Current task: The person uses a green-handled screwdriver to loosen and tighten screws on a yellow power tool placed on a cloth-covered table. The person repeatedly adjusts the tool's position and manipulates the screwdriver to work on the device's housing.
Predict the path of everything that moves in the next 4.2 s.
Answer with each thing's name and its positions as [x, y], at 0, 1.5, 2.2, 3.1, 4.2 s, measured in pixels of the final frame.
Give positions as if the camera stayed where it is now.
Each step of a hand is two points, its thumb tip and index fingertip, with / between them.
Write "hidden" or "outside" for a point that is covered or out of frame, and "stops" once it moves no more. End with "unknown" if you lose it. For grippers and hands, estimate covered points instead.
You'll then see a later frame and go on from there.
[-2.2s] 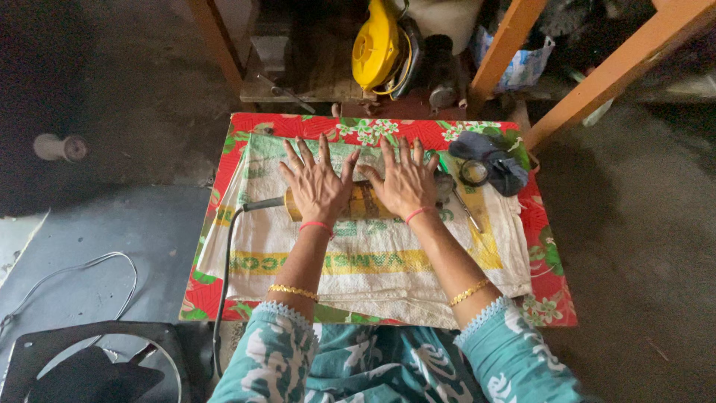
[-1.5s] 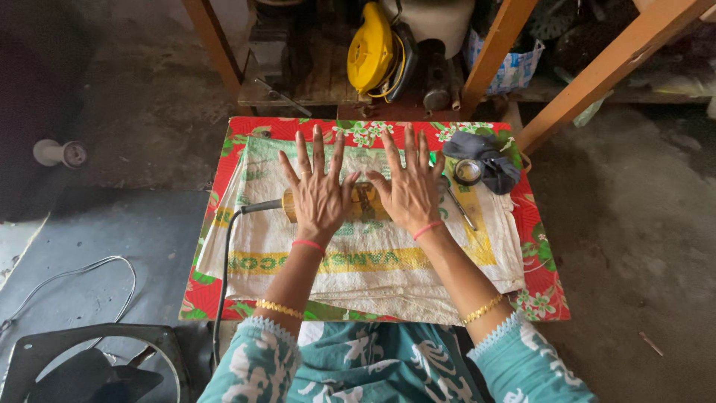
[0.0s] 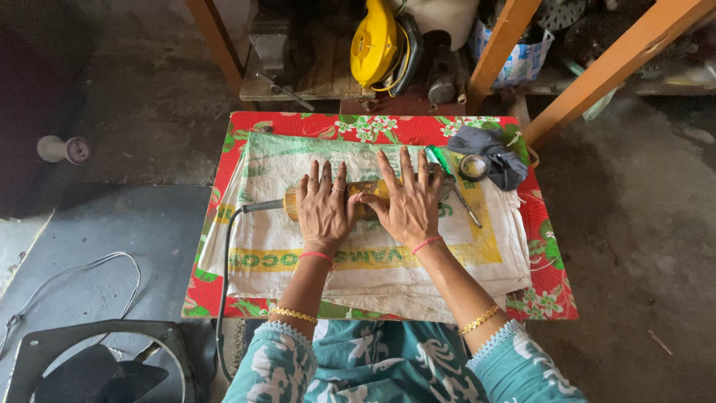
left hand: [361, 188]/[342, 156] [358, 188]/[341, 169] [356, 190]/[341, 173] [355, 189]/[341, 188] [355, 184]/[342, 184]
right hand: [360, 197]/[381, 150] [364, 193]/[385, 154] [365, 193]/[384, 154] [368, 190]/[390, 176] [364, 174]/[393, 182]

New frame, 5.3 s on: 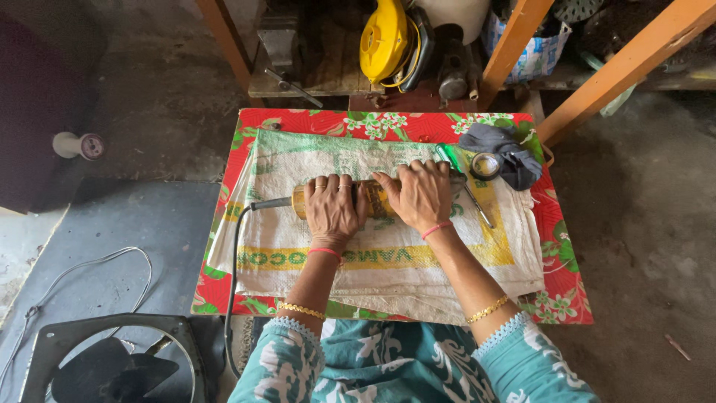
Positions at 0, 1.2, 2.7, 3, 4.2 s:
left hand: [361, 184]/[348, 185] [370, 190]/[349, 185] [367, 193]/[349, 181] [361, 193]/[350, 178] [370, 220]/[329, 179]
right hand: [375, 174]/[402, 183] [463, 188]/[463, 158] [468, 183]/[470, 166] [409, 184]/[417, 168] [484, 187]/[490, 167]

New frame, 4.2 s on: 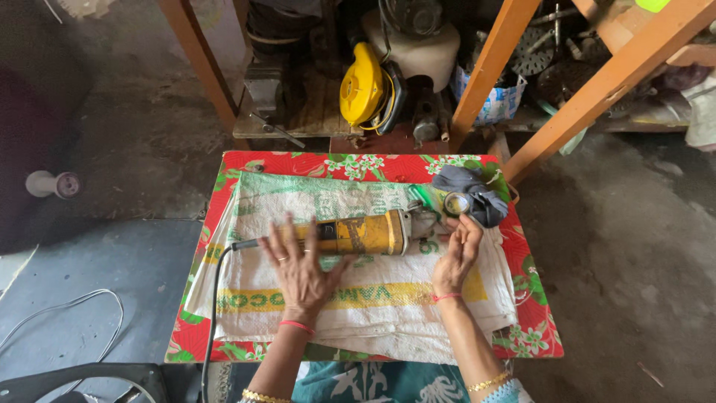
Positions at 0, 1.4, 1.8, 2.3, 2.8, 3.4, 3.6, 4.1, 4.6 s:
yellow angle grinder: [360, 234] [357, 217] [355, 229] [362, 233] [347, 231] [338, 232] [339, 238] [340, 264] [337, 262]
green-handled screwdriver: [434, 210] [434, 210] [434, 210] [434, 210] [433, 221] [429, 228] stops
left hand: [352, 255]/[311, 216] [364, 239]/[328, 203] [361, 252]/[330, 209] [374, 264]/[352, 208] [345, 263]/[336, 211] [385, 261]/[359, 214] [387, 270]/[361, 216] [387, 294]/[376, 239] [373, 289]/[369, 235]
right hand: [460, 221]/[464, 202] [424, 226]/[431, 229] [460, 225]/[465, 227] [441, 237]/[449, 224] [431, 234]/[441, 230] [423, 235]/[436, 238] [427, 235]/[437, 239] [427, 230]/[437, 232] [429, 232]/[434, 233]

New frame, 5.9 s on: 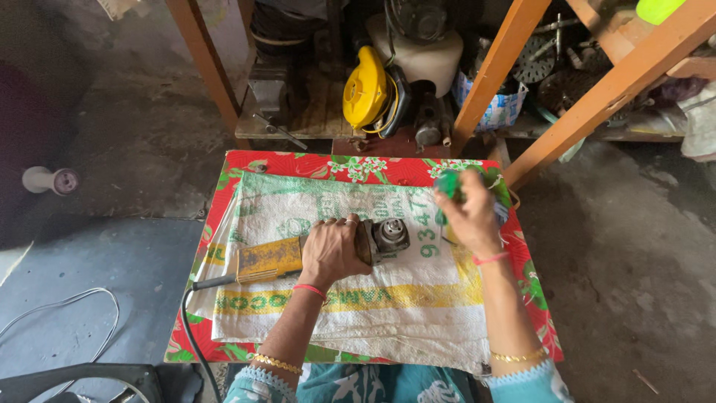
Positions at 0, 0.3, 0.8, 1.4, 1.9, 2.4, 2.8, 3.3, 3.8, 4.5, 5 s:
green-handled screwdriver: [444, 198] [435, 205] [426, 206] [422, 209] [423, 209] [417, 212] [423, 212] [424, 219] [421, 215] stops
right hand: [431, 192]/[439, 182] [436, 188]/[450, 153] [424, 190]/[435, 159] [421, 194]/[431, 164] [421, 194]/[433, 164] [422, 179]/[421, 185] [435, 172]/[428, 186] [437, 190]/[433, 200] [425, 169]/[428, 198] [407, 182]/[435, 179] [436, 199]/[428, 185]

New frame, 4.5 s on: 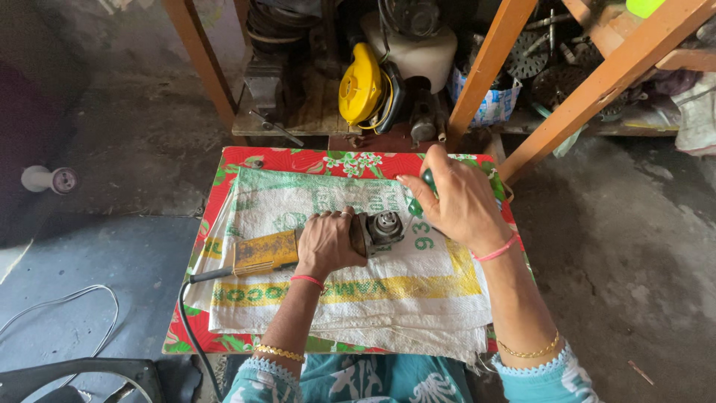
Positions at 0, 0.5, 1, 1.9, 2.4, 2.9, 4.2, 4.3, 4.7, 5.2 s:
green-handled screwdriver: [416, 206] [419, 206] [423, 203] [420, 201] [419, 198] [420, 200] [456, 204] [474, 214] [421, 258] [405, 266]
right hand: [402, 177]/[430, 173] [430, 193]/[422, 179] [411, 175]/[448, 172] [401, 175]/[439, 161] [412, 192]/[416, 164] [410, 179]/[432, 164] [471, 191]/[481, 169] [487, 198]/[496, 179] [434, 240]/[455, 229] [398, 233]/[409, 231]

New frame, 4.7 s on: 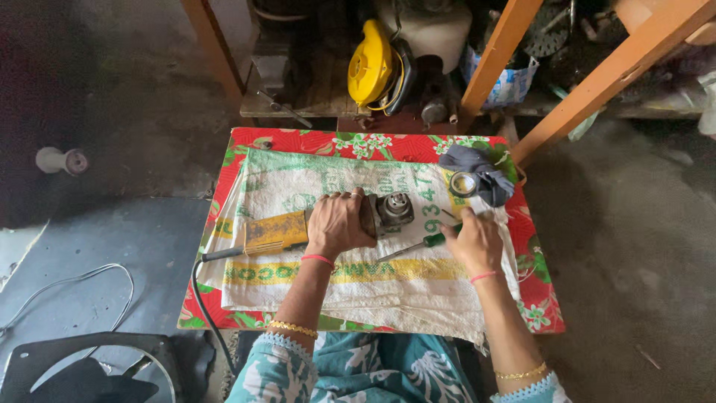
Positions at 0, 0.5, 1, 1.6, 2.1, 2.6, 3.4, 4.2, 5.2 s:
green-handled screwdriver: [428, 242] [413, 248] stops
right hand: [441, 224]/[463, 214] [405, 217]/[417, 215] [409, 215]/[419, 215] [414, 215]/[419, 212] [410, 215]/[419, 212] [413, 215]/[418, 212] [409, 215]/[419, 214] [414, 216]/[422, 208] [414, 213]/[423, 207]

